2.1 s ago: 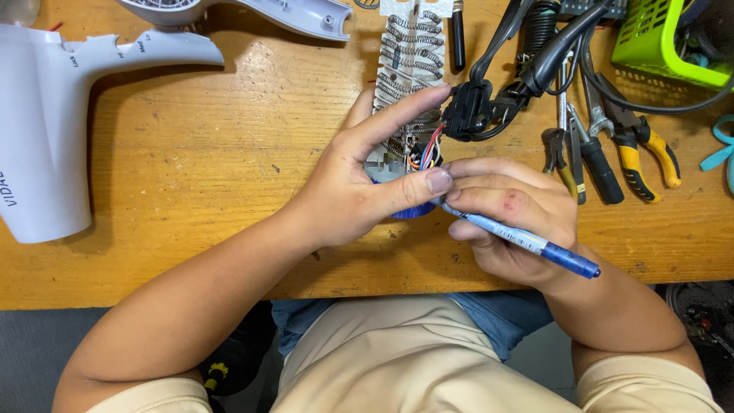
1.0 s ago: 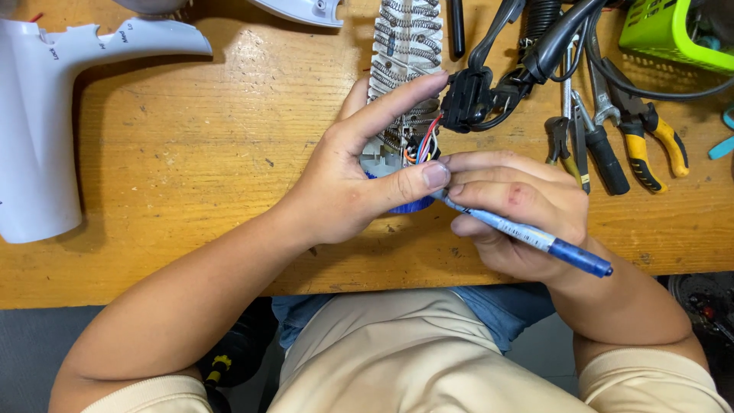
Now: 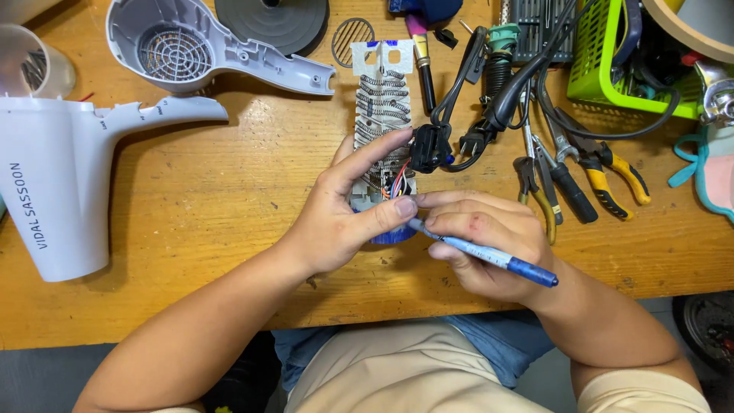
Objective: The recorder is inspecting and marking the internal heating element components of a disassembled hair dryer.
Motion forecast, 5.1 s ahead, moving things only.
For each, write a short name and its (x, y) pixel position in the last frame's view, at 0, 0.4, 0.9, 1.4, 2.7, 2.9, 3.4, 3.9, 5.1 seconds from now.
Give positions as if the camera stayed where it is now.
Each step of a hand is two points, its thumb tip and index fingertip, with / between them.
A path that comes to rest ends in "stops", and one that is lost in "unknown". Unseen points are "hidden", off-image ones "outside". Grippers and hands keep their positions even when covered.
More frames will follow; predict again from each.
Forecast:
right hand: (434, 253)/(428, 231) (433, 253)/(426, 233) (431, 255)/(425, 231) (429, 257)/(423, 231) (432, 262)/(425, 239) (432, 266)/(424, 244) (436, 254)/(428, 234) (429, 262)/(422, 236) (432, 266)/(425, 247)

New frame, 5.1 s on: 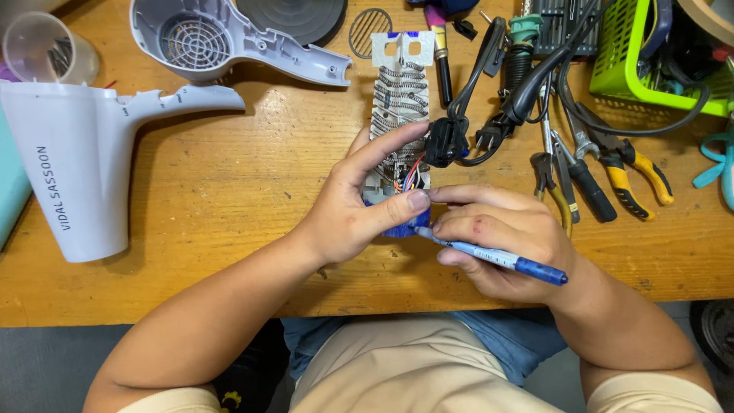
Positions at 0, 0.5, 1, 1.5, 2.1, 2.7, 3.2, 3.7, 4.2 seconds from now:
hair dryer heating element assembly: (400, 124) (399, 122) (399, 120) (400, 122) (400, 121) (401, 121) (399, 122) (402, 122) (397, 144)
blue marker pen: (493, 256) (498, 245) (501, 240) (501, 246) (499, 240) (498, 243) (494, 247) (505, 236) (547, 221)
left hand: (423, 196)/(423, 128) (417, 195)/(420, 126) (417, 193)/(418, 125) (416, 195)/(419, 127) (412, 193)/(418, 126) (408, 190)/(415, 123) (410, 190)/(415, 125) (412, 193)/(418, 124) (344, 145)/(401, 112)
right hand: (446, 257)/(438, 238) (449, 247)/(444, 229) (450, 240)/(443, 220) (452, 247)/(442, 230) (449, 243)/(443, 229) (448, 247)/(442, 230) (444, 252)/(439, 235) (451, 240)/(445, 226) (515, 232)/(526, 216)

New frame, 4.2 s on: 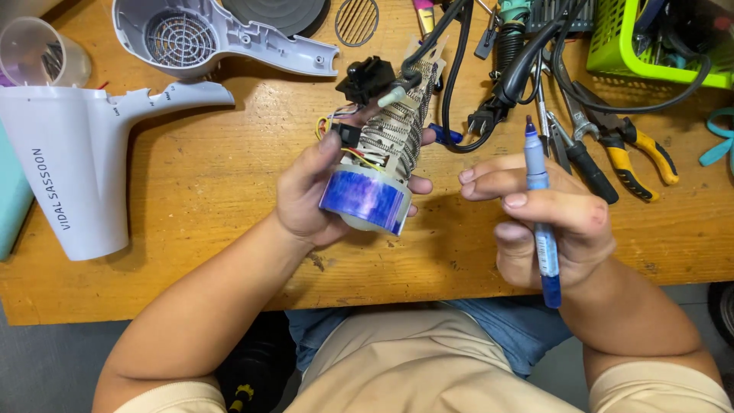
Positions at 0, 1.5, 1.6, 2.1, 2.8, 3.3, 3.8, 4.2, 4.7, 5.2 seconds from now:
hair dryer heating element assembly: (390, 138) (401, 121) (402, 127) (409, 133) (427, 115) (408, 110) (402, 112) (403, 99) stops
blue marker pen: (541, 212) (582, 168) (580, 173) (528, 182) (515, 185) (572, 216) (518, 229) (508, 227) (507, 231) (504, 234)
left hand: (334, 141)/(394, 105) (388, 172)/(388, 87) (400, 185)/(394, 91) (383, 202)/(383, 104) (397, 190)/(396, 116) (377, 181)/(429, 159) (383, 194)/(413, 163) (392, 191)/(411, 155) (394, 194)/(412, 153) (400, 195)/(412, 154)
right hand: (509, 224)/(520, 207) (513, 164)/(579, 156) (502, 173)/(575, 168) (458, 218)/(511, 186) (451, 229)/(489, 182) (501, 207)/(500, 180) (460, 221)/(460, 204) (454, 216)/(455, 203) (454, 223)/(453, 207) (454, 222)/(454, 204)

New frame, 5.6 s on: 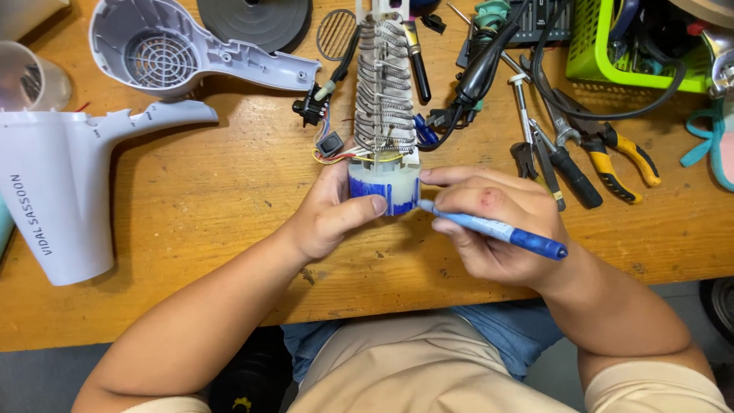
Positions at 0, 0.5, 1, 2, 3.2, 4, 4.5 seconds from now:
right hand: (440, 226)/(438, 214) (440, 223)/(439, 208) (443, 210)/(444, 195) (441, 211)/(444, 201) (441, 214)/(441, 201) (440, 209)/(442, 194) (444, 213)/(445, 200)

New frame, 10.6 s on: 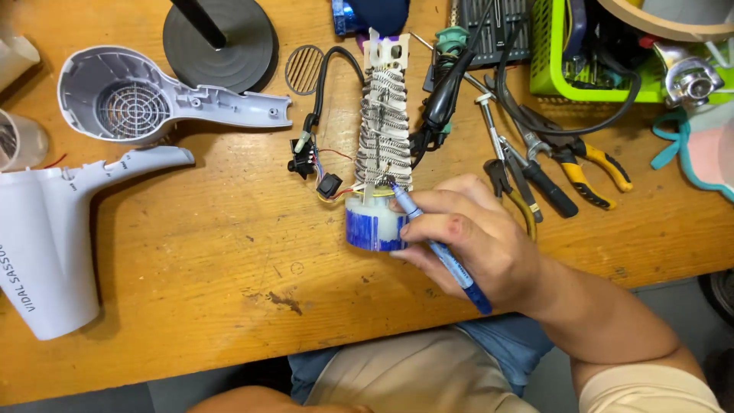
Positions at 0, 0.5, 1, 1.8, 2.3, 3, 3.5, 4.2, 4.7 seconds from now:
hair dryer heating element assembly: (383, 149) (397, 142) (379, 142) (364, 129) (363, 135) stops
blue marker pen: (442, 248) (456, 245) (437, 247) (466, 219) (475, 226) (473, 232) stops
right hand: (394, 252)/(408, 231) (401, 252)/(421, 228) (390, 251)/(405, 229) (445, 225)/(428, 206) (426, 219)/(428, 212) (422, 229)/(421, 219) (426, 222)/(425, 212) (419, 225)/(422, 213) (427, 230)/(427, 210)

